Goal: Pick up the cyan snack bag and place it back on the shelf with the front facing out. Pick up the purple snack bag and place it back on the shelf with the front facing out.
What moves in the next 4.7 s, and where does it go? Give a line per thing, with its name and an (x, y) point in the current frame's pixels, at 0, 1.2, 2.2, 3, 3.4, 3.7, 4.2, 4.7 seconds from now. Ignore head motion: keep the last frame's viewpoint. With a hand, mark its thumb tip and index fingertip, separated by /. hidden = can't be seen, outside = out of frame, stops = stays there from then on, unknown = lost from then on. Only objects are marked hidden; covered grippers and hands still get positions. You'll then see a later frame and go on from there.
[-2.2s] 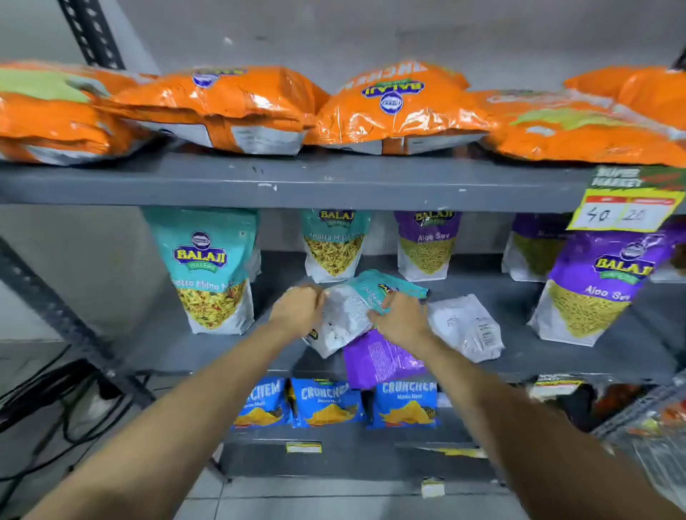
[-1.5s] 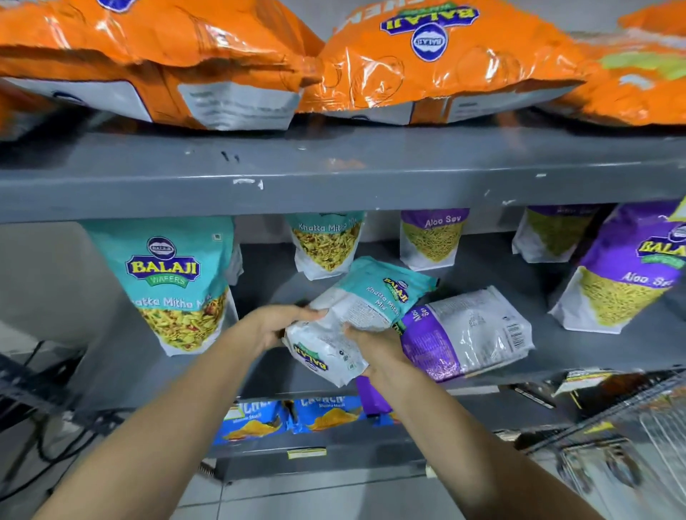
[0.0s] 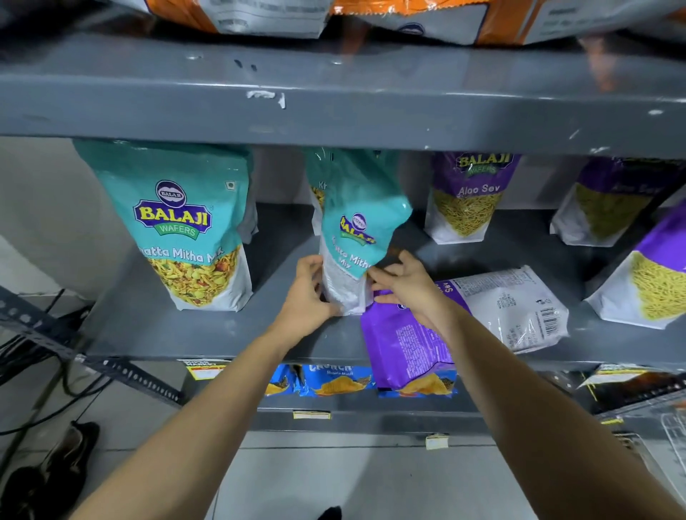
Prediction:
purple Aloo Sev snack bag: (466, 319) (466, 319) (476, 339) (569, 255) (526, 245) (525, 246) (505, 241) (513, 239)
left hand: (346, 311)/(327, 266) (345, 231)/(326, 220) (482, 346)/(485, 354) (536, 250)/(532, 248) (498, 250)/(473, 262) (487, 279)/(460, 293) (520, 333)/(481, 275) (467, 289)/(471, 277)
right hand: (369, 273)/(378, 259) (393, 199)/(388, 186) (484, 323)/(501, 315) (582, 284)/(581, 262) (523, 288)/(528, 273) (553, 293)/(539, 277) (516, 299)/(539, 263) (519, 297)/(515, 259)

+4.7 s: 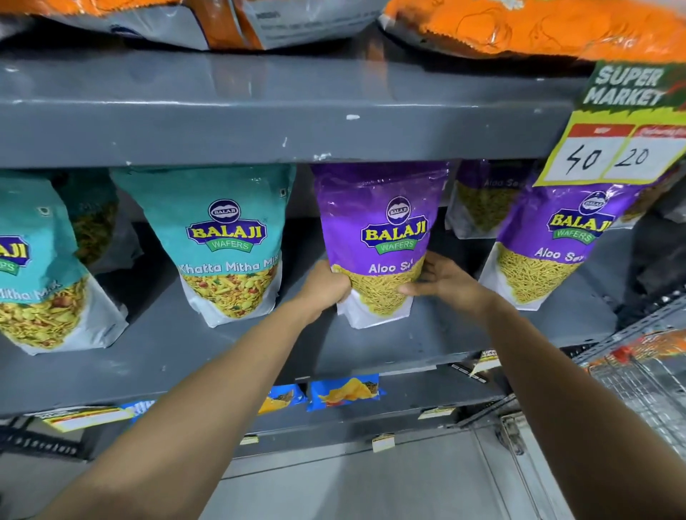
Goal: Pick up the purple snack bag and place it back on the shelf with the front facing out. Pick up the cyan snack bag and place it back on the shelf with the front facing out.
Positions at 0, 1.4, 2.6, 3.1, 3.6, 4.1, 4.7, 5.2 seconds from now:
purple Aloo Sev snack bag: (378, 241) (407, 263) (406, 264) (406, 264) (406, 264) (406, 264) (416, 265) (426, 270)
purple Aloo Sev snack bag: (560, 238) (560, 238) (560, 238) (565, 250) (573, 258) (570, 276) stops
left hand: (346, 295)/(348, 282) (403, 332)/(367, 299) (512, 316)/(479, 298) (534, 310)/(503, 316) (547, 323)/(513, 324) (459, 368)/(458, 361) (391, 348)/(368, 325) (233, 336)/(209, 321)
right hand: (401, 297)/(399, 259) (421, 342)/(422, 306) (526, 312)/(567, 275) (539, 325)/(550, 291) (550, 337)/(556, 302) (511, 338)/(542, 324) (423, 348)/(432, 305) (336, 341)/(363, 339)

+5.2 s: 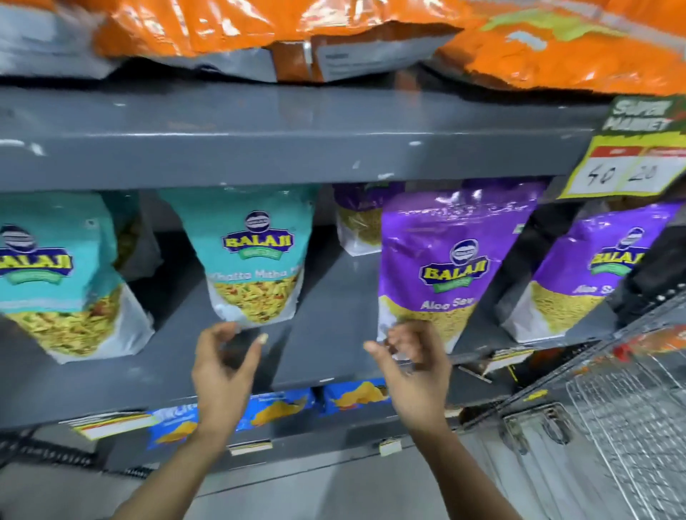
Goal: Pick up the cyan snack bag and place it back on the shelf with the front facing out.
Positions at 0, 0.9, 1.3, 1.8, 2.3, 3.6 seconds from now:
cyan Balaji snack bag: (252, 252) (276, 272) (279, 285) (276, 285) stops
cyan Balaji snack bag: (54, 273) (54, 273) (54, 273) (54, 273) (54, 273) (26, 314)
left hand: (263, 340)/(239, 327) (253, 343)/(239, 320) (255, 359)/(243, 331) (254, 365)/(242, 336) (32, 343)/(1, 344) (39, 387)/(27, 371)
right hand: (369, 342)/(393, 339) (275, 348)/(303, 302) (274, 367)/(309, 321) (274, 370)/(311, 312) (156, 378)/(131, 379) (64, 407)/(116, 363)

